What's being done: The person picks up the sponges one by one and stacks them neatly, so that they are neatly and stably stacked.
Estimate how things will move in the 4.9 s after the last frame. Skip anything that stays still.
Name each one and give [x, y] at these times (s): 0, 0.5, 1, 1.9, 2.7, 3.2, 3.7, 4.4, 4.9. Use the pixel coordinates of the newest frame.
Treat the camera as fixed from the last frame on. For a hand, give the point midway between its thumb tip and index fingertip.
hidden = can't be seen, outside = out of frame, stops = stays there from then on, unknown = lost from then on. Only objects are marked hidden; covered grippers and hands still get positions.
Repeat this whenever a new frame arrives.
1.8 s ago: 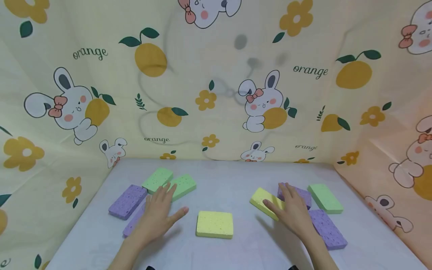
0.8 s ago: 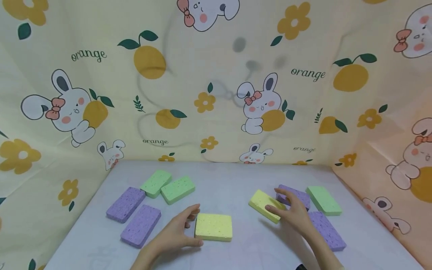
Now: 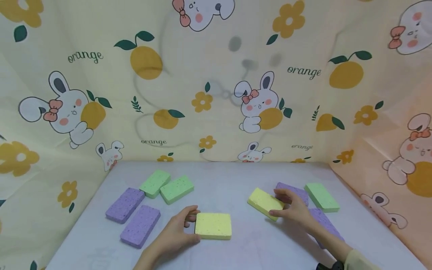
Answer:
yellow sponge: [266, 203] [266, 203] [266, 204] [246, 198] [214, 220] stops
left hand: [205, 220] [205, 220] [205, 221] [205, 221] [206, 221] [205, 221] [203, 217] [149, 213] [147, 217]
right hand: [277, 201] [277, 204] [278, 203] [259, 199] [228, 216] [228, 219] stops

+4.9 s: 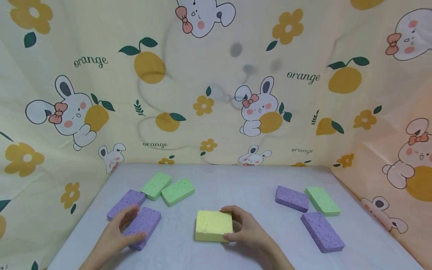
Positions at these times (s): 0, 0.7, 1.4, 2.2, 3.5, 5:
yellow sponge: [214, 224] [214, 223] [214, 223] [214, 223] [215, 225] [214, 235]
purple sponge: [142, 228] [142, 227] [144, 227] [146, 221] [200, 208] [213, 219]
left hand: [148, 218] [150, 222] [151, 225] [150, 220] [199, 206] [213, 214]

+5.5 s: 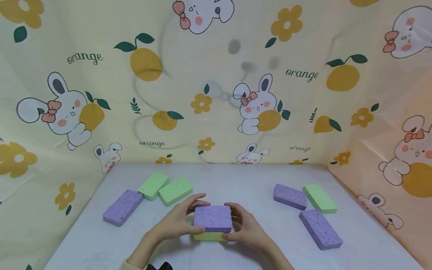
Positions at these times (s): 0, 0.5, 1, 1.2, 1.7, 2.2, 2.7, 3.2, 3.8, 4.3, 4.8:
right hand: [228, 219] [229, 219] [228, 219] [228, 220] [251, 215] [316, 209] [321, 219] stops

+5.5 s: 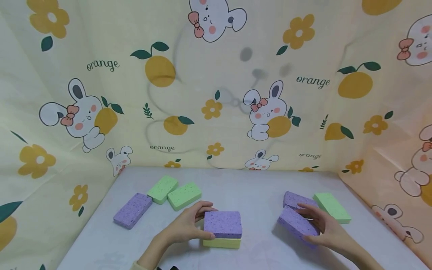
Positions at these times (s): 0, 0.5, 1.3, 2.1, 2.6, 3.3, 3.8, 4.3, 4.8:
purple sponge: [223, 224] [223, 224] [222, 224] [221, 224] [222, 234] stops
purple sponge: [299, 226] [285, 225] [272, 222] [249, 214] [223, 218] stops
right hand: [306, 219] [291, 218] [278, 215] [258, 210] [232, 214] stops

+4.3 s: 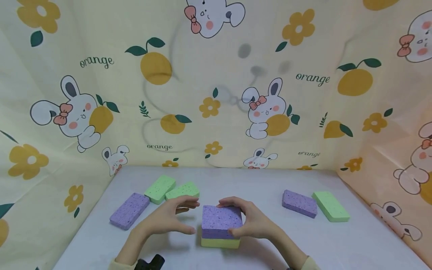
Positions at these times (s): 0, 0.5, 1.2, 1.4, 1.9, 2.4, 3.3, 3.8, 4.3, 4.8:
green sponge: [182, 192] [182, 192] [182, 192] [182, 192] [182, 192] [183, 195] [183, 194] [183, 195] [183, 195] [190, 184]
left hand: [203, 213] [195, 205] [190, 189] [192, 189] [190, 191] [189, 194] [189, 193] [190, 193] [190, 192] [195, 182]

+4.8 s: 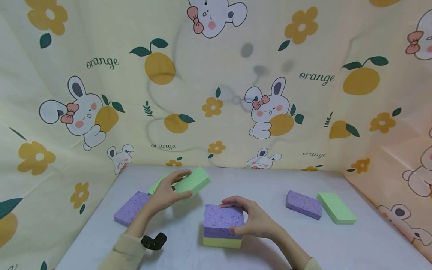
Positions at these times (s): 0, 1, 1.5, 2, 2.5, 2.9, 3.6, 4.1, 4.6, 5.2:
purple sponge: [223, 218] [223, 224] [223, 230] stops
green sponge: [192, 183] [221, 203] [227, 212] stops
left hand: [198, 182] [224, 200] [229, 206] [227, 207] stops
right hand: [232, 216] [234, 213] [237, 209] [236, 215] [236, 217] [235, 218] [236, 218] [272, 198] [307, 197] [307, 199]

